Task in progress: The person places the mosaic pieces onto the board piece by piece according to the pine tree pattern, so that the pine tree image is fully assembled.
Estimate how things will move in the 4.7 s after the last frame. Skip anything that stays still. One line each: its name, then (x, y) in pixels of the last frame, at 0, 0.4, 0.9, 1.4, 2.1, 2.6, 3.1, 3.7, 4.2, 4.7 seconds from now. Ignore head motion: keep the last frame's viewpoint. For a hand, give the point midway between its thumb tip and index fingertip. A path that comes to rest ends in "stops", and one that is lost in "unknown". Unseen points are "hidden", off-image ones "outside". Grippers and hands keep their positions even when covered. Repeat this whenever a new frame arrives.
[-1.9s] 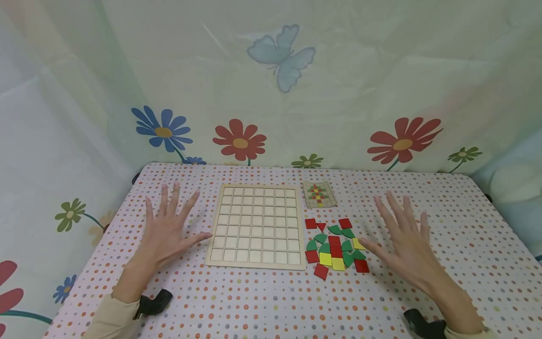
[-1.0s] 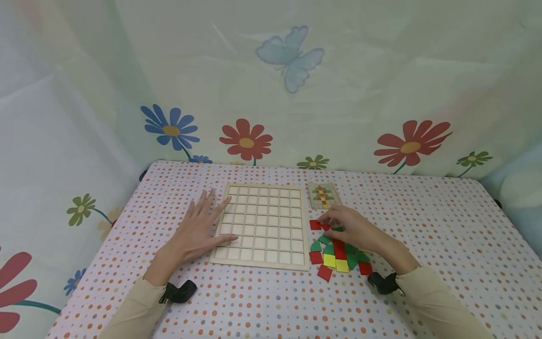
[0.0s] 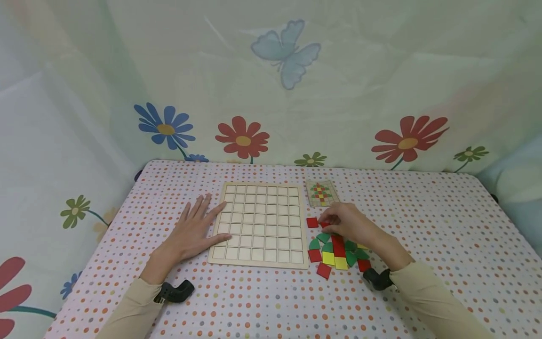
red triangle mosaic piece: (324, 224) (325, 224) (320, 221) (283, 204) (263, 190) stops
right hand: (332, 228) (334, 228) (330, 225) (297, 204) (273, 188) (272, 189) (272, 191) (272, 192) (274, 196) (312, 219)

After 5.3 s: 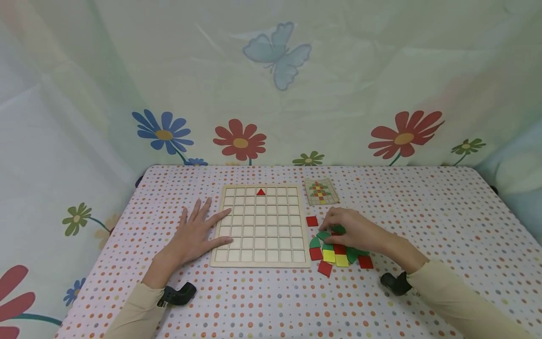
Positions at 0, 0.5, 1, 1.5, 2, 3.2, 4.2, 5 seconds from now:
green quarter-circle mosaic piece: (323, 235) (322, 236) (322, 235) (322, 235) (316, 224) (251, 200) stops
right hand: (333, 239) (330, 239) (330, 239) (332, 240) (329, 225) (261, 197) (259, 200) (261, 203)

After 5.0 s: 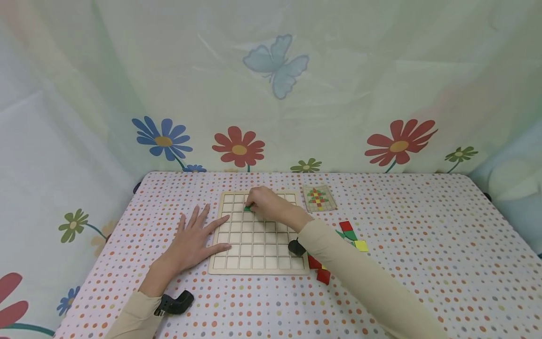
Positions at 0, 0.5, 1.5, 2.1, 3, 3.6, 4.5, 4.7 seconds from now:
red square mosaic piece: hidden hidden (311, 229) (313, 228) (314, 230) (290, 206) (260, 205) (259, 205)
right hand: (259, 208) (294, 224) (319, 231) (320, 231) (323, 231) (298, 209) (269, 204) (268, 203)

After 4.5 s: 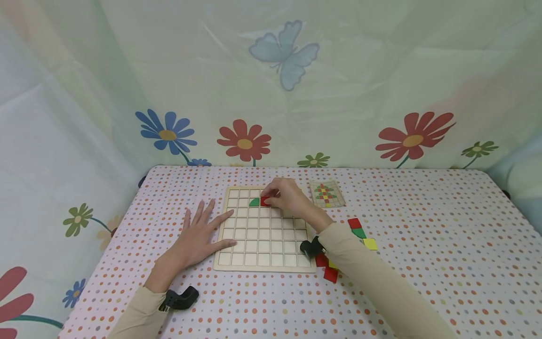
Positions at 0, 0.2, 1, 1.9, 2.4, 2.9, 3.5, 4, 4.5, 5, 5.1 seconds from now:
green quarter-circle mosaic piece: (319, 249) (319, 249) (319, 249) (319, 249) (319, 249) (319, 248) (321, 248) (323, 246) (321, 241) (291, 211) (286, 206)
right hand: (275, 200) (273, 200) (274, 199) (302, 223) (332, 250) (328, 254) (329, 253) (331, 253) (331, 246) (301, 211) (297, 207)

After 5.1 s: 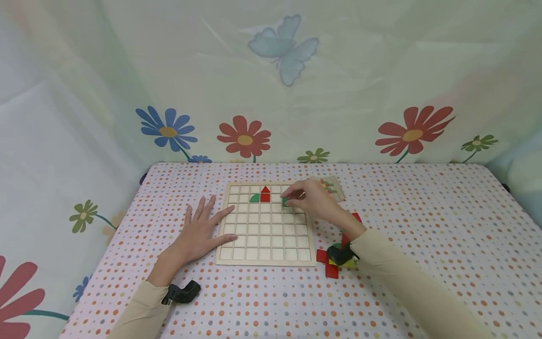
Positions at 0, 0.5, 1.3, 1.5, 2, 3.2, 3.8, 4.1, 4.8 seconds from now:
green quarter-circle mosaic piece: (286, 202) (277, 198) stops
right hand: (297, 202) (286, 195) (284, 196) (284, 196) (284, 196) (288, 197) (320, 232) (342, 247) (344, 256)

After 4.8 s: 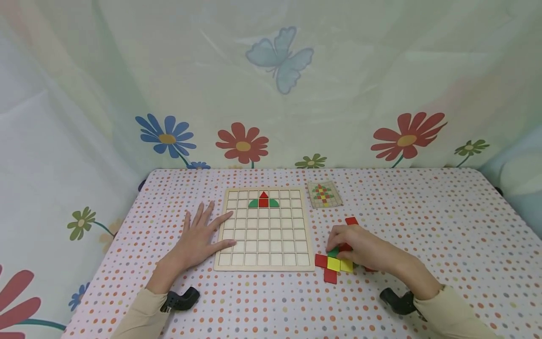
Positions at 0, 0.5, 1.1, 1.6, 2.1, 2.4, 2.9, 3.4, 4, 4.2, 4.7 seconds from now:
green quarter-circle mosaic piece: (333, 253) (331, 250) (329, 250) (307, 229) (261, 215) (246, 215) (241, 213) stops
right hand: (342, 259) (342, 257) (337, 254) (318, 231) (272, 215) (258, 214) (252, 211) stops

